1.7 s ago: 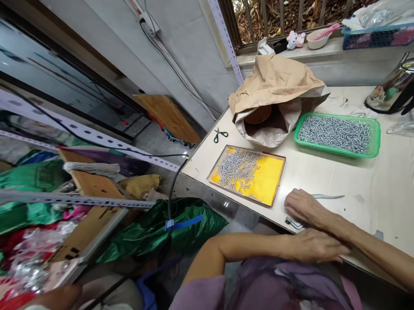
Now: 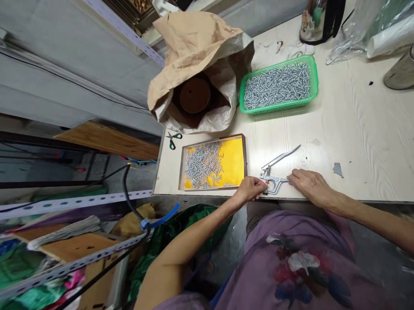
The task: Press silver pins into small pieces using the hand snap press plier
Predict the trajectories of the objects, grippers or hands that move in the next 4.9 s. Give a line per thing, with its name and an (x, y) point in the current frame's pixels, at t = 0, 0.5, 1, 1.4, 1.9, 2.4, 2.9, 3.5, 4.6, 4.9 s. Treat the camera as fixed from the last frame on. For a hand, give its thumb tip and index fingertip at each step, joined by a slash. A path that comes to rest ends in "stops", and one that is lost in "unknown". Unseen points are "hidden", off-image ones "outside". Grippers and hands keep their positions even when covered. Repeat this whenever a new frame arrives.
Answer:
silver snap press plier: (274, 176) (274, 176) (281, 173) (292, 169) (294, 164) (277, 167) (268, 165) (268, 165) (275, 168) (276, 166)
left hand: (266, 186)/(266, 191) (266, 186)/(266, 191) (282, 182)/(279, 171) (292, 177)/(293, 162) (294, 166)/(291, 163) (308, 188)/(310, 174) (257, 183)/(260, 179) (215, 159)/(219, 162) (267, 175)/(262, 176) (271, 174)/(267, 177)
right hand: (293, 180)/(291, 184) (288, 180)/(281, 155) (290, 176)/(281, 159) (297, 174)/(294, 162) (295, 163)/(297, 162) (299, 141)/(299, 144) (267, 175)/(271, 181) (306, 65)/(302, 67) (303, 174)/(296, 177) (305, 171)/(298, 176)

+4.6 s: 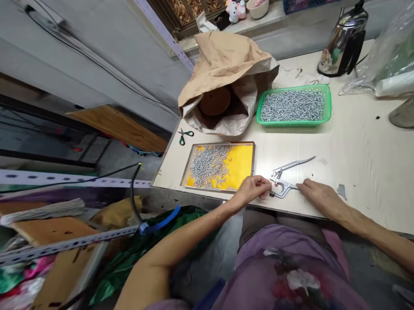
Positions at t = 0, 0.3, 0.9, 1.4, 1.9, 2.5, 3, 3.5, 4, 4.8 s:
silver snap press plier: (284, 179) (284, 177) (288, 176) (288, 176) (287, 177) (287, 179) (300, 178) (276, 172) (298, 166) (282, 174)
left hand: (273, 185)/(268, 185) (276, 184)/(272, 187) (277, 189)/(275, 191) (278, 191)/(276, 192) (281, 191)/(276, 191) (279, 192)/(276, 191) (300, 189)/(299, 176) (302, 177)/(293, 176) (300, 179)/(299, 167) (302, 192)/(304, 182)
right hand: (308, 189)/(300, 192) (310, 187)/(303, 191) (312, 186)/(304, 190) (312, 187)/(303, 190) (313, 187)/(302, 189) (303, 185)/(299, 163) (308, 179)/(301, 169) unknown

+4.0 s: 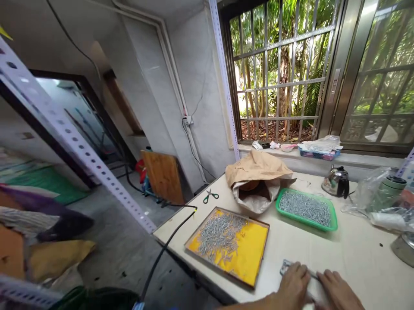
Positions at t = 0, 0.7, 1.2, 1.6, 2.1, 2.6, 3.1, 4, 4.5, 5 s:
silver snap press plier: (309, 276) (292, 279) (288, 291) (293, 286) (291, 284) (289, 280) (296, 290) (301, 298) (300, 300) (299, 301)
small silver pin: hidden hidden hidden hidden hidden (258, 241) (285, 292) outside stops
left hand: (313, 301)/(311, 280) outside/(319, 307) unknown
right hand: (322, 292)/(310, 275) (286, 288)/(282, 292) (272, 261)/(269, 252) (305, 203)/(305, 204) (308, 301)/(298, 289) (307, 303)/(302, 296) outside outside outside/(311, 271) outside/(314, 281)

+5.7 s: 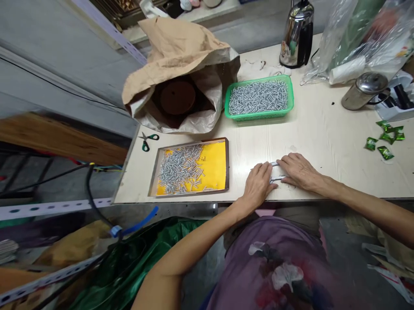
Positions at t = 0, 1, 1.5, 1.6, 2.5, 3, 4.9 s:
silver snap press plier: (274, 172) (278, 169) (263, 171) (258, 176) (257, 176) (259, 174) (258, 187)
left hand: (273, 182)/(272, 168) (279, 176)/(279, 163) (295, 197)/(292, 176) (297, 199)/(292, 180) (198, 164)/(203, 166) (202, 163)/(206, 165) (246, 181)/(250, 180)
right hand: (281, 177)/(277, 165) (284, 174)/(280, 161) (274, 152)/(273, 154) (263, 173)/(263, 173) (259, 89)/(255, 88) (285, 179)/(278, 177) (280, 195)/(273, 187)

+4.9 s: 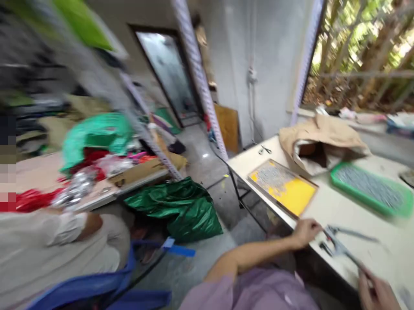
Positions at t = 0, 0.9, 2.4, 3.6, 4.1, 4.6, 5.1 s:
silver snap press plier: (339, 243) (338, 239) (335, 244) (354, 255) (352, 262) (345, 247) (333, 242)
left hand: (319, 229)/(322, 232) (326, 240)/(324, 242) (333, 241)/(325, 245) (349, 261)/(355, 249) (351, 261)/(346, 260) (351, 258)/(357, 236) (323, 247)/(317, 246)
right hand: (361, 272)/(356, 258) (358, 259)/(350, 259) (350, 256)/(353, 242) (358, 267)/(359, 251) (366, 266)/(358, 271) (359, 265)/(353, 250) (347, 257)/(341, 254)

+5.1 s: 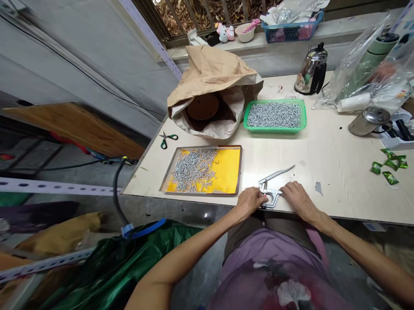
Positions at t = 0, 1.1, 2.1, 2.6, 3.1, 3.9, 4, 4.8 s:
silver snap press plier: (272, 188) (273, 181) (271, 180) (271, 180) (272, 179) (274, 182) stops
small silver pin: hidden hidden hidden hidden (216, 156) (268, 188) (268, 190) (266, 194)
left hand: (266, 199)/(262, 202) (226, 137)/(229, 140) (215, 153)/(215, 152) (218, 151)/(218, 152) (216, 159)/(217, 161) (270, 189)/(265, 193) (270, 190)/(266, 194) (267, 196)/(265, 199)
right hand: (283, 193)/(280, 193) (283, 186)/(280, 186) (280, 186)/(278, 184) (280, 186)/(278, 184) (282, 184)/(278, 185) (290, 187)/(285, 190) stops

